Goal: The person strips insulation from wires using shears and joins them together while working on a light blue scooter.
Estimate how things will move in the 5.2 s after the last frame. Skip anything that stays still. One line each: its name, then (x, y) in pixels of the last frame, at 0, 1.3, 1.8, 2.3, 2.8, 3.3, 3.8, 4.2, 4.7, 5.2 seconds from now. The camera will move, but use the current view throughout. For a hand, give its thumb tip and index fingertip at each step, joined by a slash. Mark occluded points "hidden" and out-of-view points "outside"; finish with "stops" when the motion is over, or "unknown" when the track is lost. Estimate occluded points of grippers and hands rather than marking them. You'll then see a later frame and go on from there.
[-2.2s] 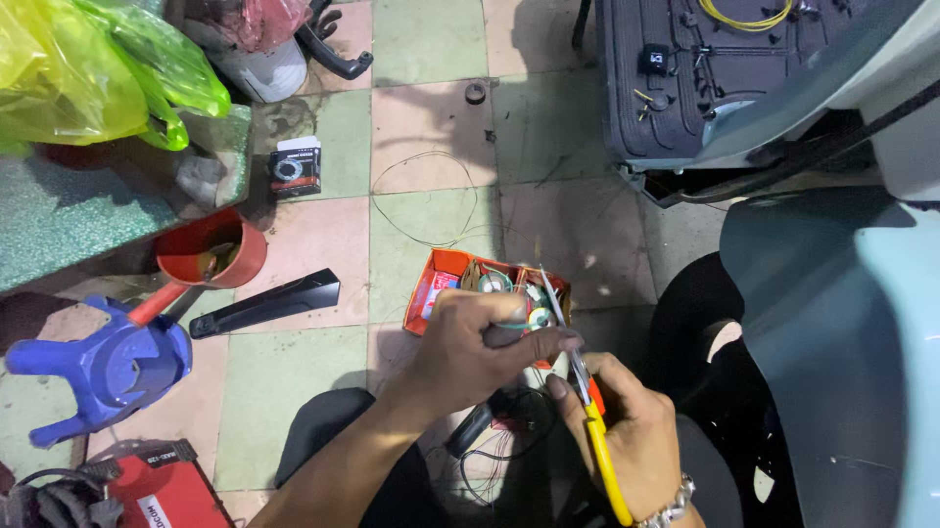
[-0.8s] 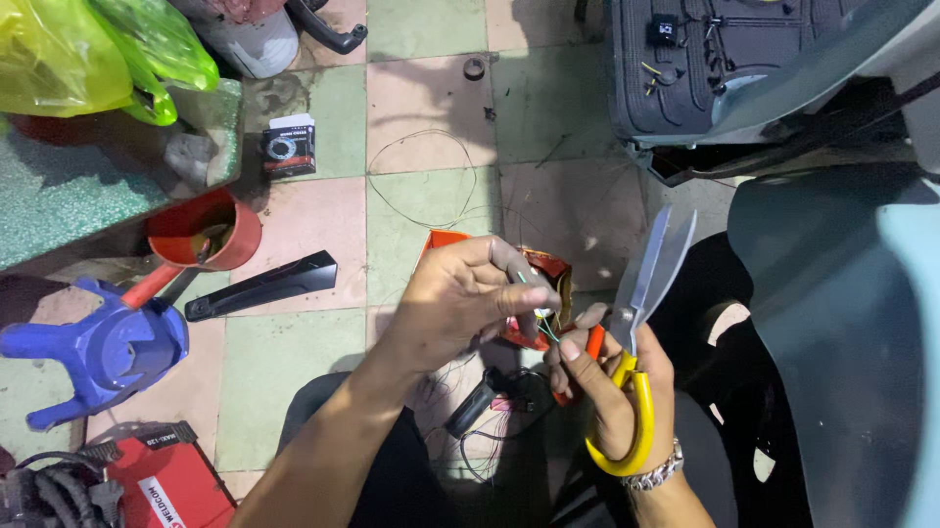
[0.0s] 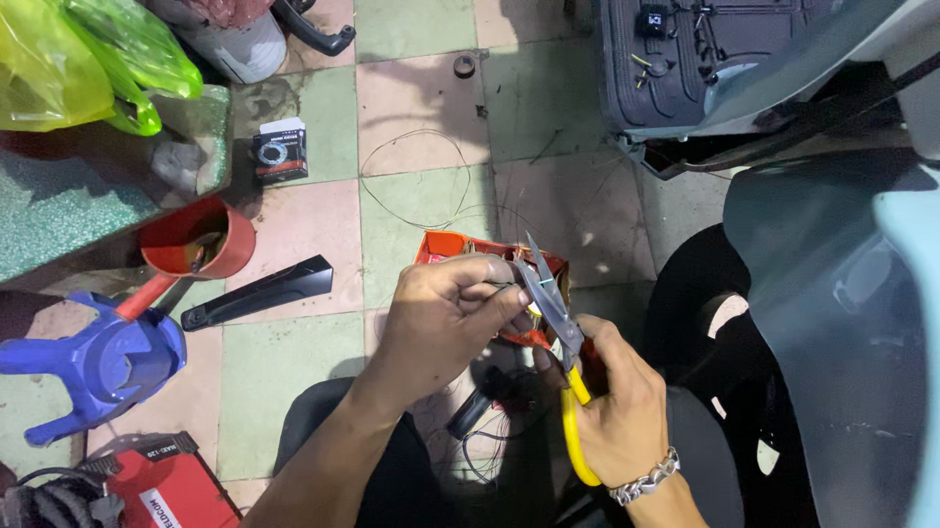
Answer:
shears with yellow and red handles: (568, 356) (575, 354) (579, 365) (650, 293) (600, 423) (590, 410) stops
green wire with yellow sleeves: (540, 293) (538, 292) (517, 301) (519, 286) (558, 339) (560, 344) (562, 308) (558, 277) (547, 301) (545, 298)
thin black wire: hidden hidden hidden hidden (479, 341) (486, 367) (519, 381) (526, 373) (537, 347) (546, 338)
left hand: (517, 293)/(528, 284) (530, 296)/(523, 292) (522, 298)/(525, 307) (516, 281)/(519, 288) (473, 342)/(472, 346) (483, 366)/(476, 373) (514, 386)/(513, 377) (524, 380)/(520, 372) (531, 353)/(532, 342) (542, 342)/(542, 335)
right hand: (545, 358)/(570, 326) (562, 363)/(572, 330) (553, 380)/(544, 373) (626, 317)/(653, 292) (592, 447)/(620, 428) (559, 390)/(559, 388) (558, 360)/(550, 359) (548, 367)/(550, 337) (565, 348)/(559, 340) (562, 350)/(556, 342)

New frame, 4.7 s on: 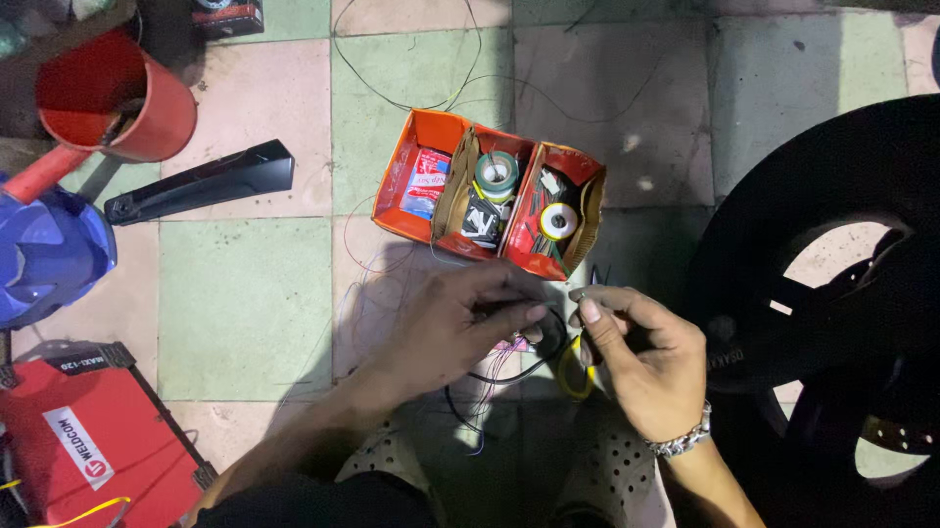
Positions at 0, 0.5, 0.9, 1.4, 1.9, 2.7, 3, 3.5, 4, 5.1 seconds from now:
thin black wire: (546, 308) (560, 299) (557, 295) (495, 318) outside (486, 384) (489, 344) (489, 342) hidden hidden
left hand: (536, 317)/(540, 298) (554, 306)/(555, 292) (549, 301)/(551, 288) (517, 344)/(526, 300) outside/(540, 482) (535, 393)/(508, 375) (550, 402)/(538, 330) (553, 387)/(548, 335) (535, 353)/(526, 316) (521, 361)/(517, 327)
right hand: (585, 309)/(578, 296) (581, 316)/(574, 301) (576, 315)/(574, 301) (583, 318)/(562, 298) outside (612, 385)/(619, 331) (613, 364)/(643, 295) (604, 373)/(652, 283) (593, 361)/(621, 298) (558, 310)/(552, 346)

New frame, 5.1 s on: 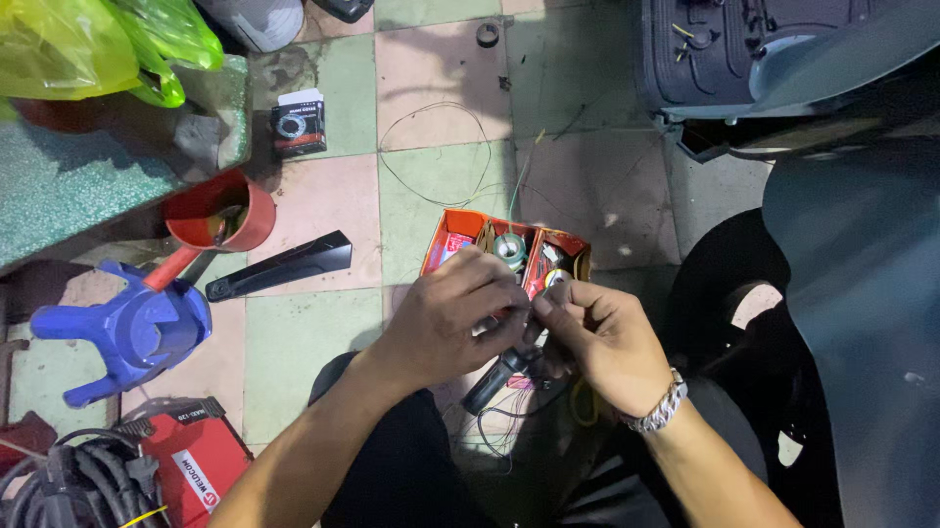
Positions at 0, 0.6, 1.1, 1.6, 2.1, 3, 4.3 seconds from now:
green wire with yellow sleeves: (529, 296) (530, 291) (524, 293) (522, 294) (520, 294) (519, 297) (547, 269)
left hand: (523, 323)/(520, 302) (521, 301)/(526, 305) (507, 327)/(511, 307) (505, 327)/(503, 293) (508, 326)/(509, 304) (507, 330)/(505, 319) (507, 311)/(503, 290)
right hand: (543, 307)/(541, 328) (544, 301)/(545, 291) (531, 303)/(533, 315) (536, 304)/(536, 312) (532, 302)/(537, 312) (526, 311)/(525, 312) (531, 295)/(532, 293)

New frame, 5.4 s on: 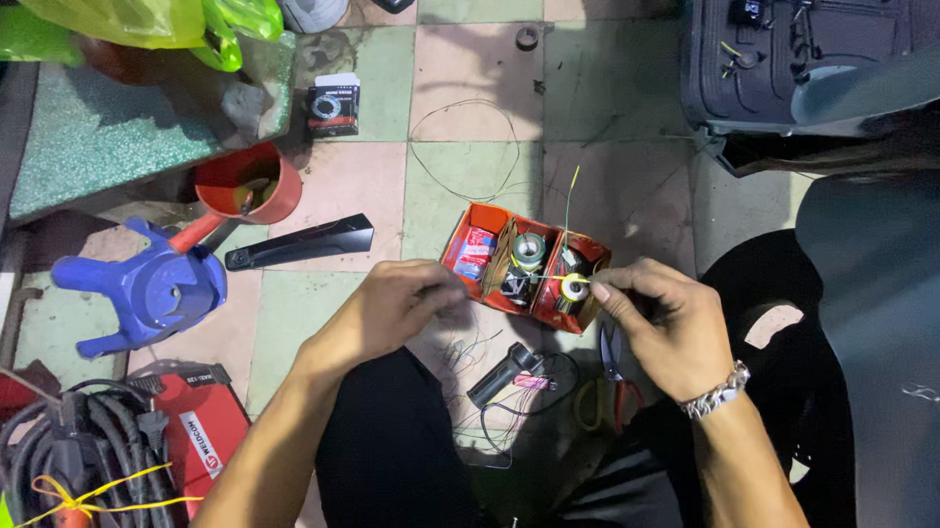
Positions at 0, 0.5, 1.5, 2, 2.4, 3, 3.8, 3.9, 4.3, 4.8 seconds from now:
green wire with yellow sleeves: (570, 276) (570, 272) (538, 270) (557, 303) (562, 303) stops
thin black wire: (492, 280) (538, 293) (512, 268) (518, 288) (527, 292) (519, 290) (528, 298) stops
left hand: (453, 294)/(459, 286) (545, 305)/(543, 296) (536, 290)/(530, 270) (542, 313)/(549, 285) (545, 306)/(552, 291) (549, 317)/(556, 298) (549, 314)/(554, 301) (547, 313)/(555, 297) (550, 314)/(557, 296) (543, 304)/(553, 286)
right hand: (597, 294)/(595, 283) (592, 278)/(597, 270) (561, 305)/(564, 298) (583, 320)/(583, 305) (582, 320)/(581, 306) (583, 322)/(583, 328) (575, 323)/(576, 317) (577, 321)/(575, 315) stops

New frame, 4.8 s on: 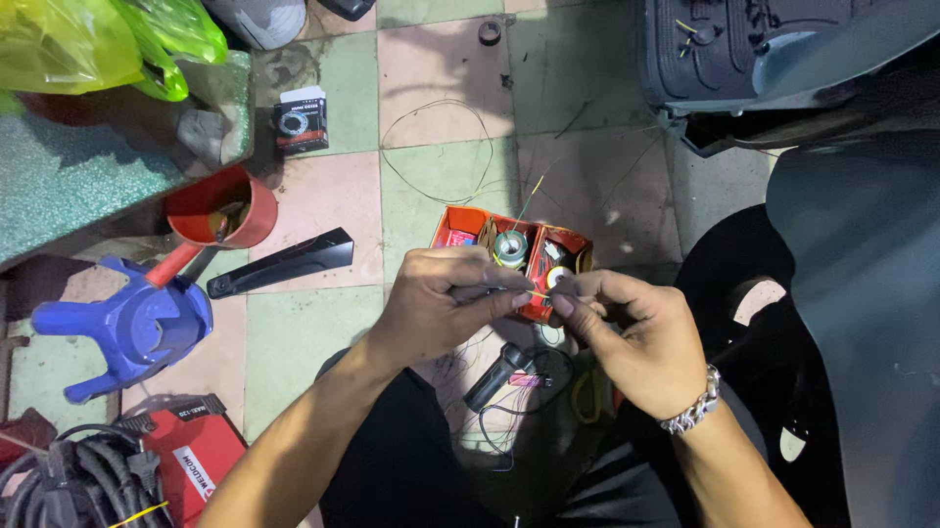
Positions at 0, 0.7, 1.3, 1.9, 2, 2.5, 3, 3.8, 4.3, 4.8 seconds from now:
green wire with yellow sleeves: (543, 296) (527, 317) (548, 335) (609, 344) (619, 343) (627, 352) (630, 356) (629, 353) (626, 353) (620, 354)
thin black wire: (507, 290) (499, 298) (536, 330) (584, 341) (590, 341) (590, 353) stops
pink-red lighter: (527, 380) (527, 380) (556, 419) (595, 400) (612, 374) (610, 382) (611, 382) (599, 383) (590, 382) (608, 383)
left hand: (519, 299)/(525, 280) (527, 307)/(518, 295) (520, 347)/(532, 335) (574, 353)/(575, 340) (576, 353)/(579, 342) (582, 368)/(586, 359) stops
right hand: (562, 306)/(558, 298) (623, 389)/(605, 351) (583, 440)/(582, 415) (598, 398)/(603, 383) (599, 387)/(597, 371) (596, 380)/(597, 402) (593, 381)/(594, 394) (583, 385)/(589, 398) (579, 386)/(583, 391) (591, 379)/(590, 392)

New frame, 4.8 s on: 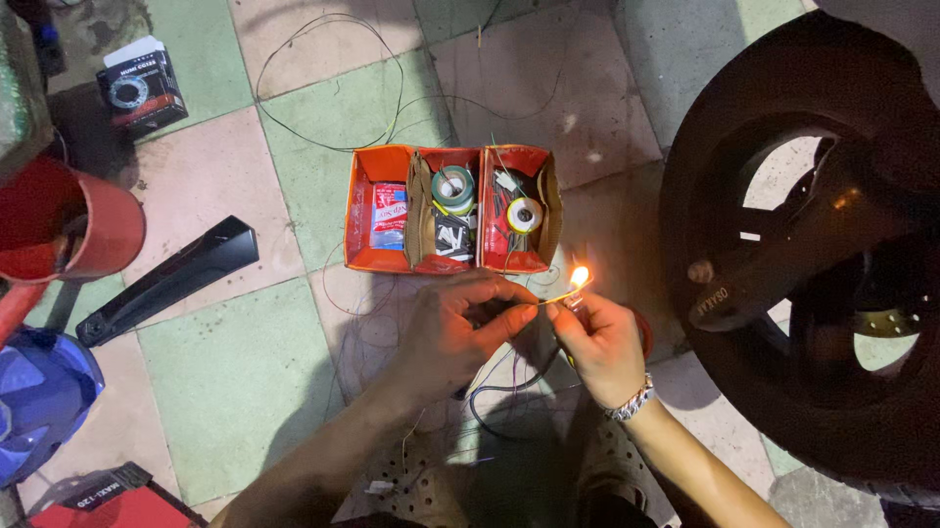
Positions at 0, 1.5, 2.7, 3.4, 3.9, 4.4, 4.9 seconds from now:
green wire with yellow sleeves: (573, 279) hidden (8, 384) (150, 320) stops
thin black wire: (526, 304) hidden hidden (244, 223) stops
pink-red lighter: (574, 307) hidden (484, 452) stops
thin red wire: (327, 290) (327, 290) (327, 290) (361, 275) (402, 318) (544, 246) (581, 240)
left hand: (527, 313)/(530, 305) outside (98, 302)/(100, 287) (334, 308)/(335, 308) (348, 341)/(343, 336) (288, 305)/(301, 314) (385, 375)/(380, 361)
right hand: (552, 311)/(556, 325) outside (613, 229)/(617, 227) (607, 229)/(607, 195) (448, 360)/(426, 289) (616, 243)/(610, 265) (596, 266)/(604, 260)

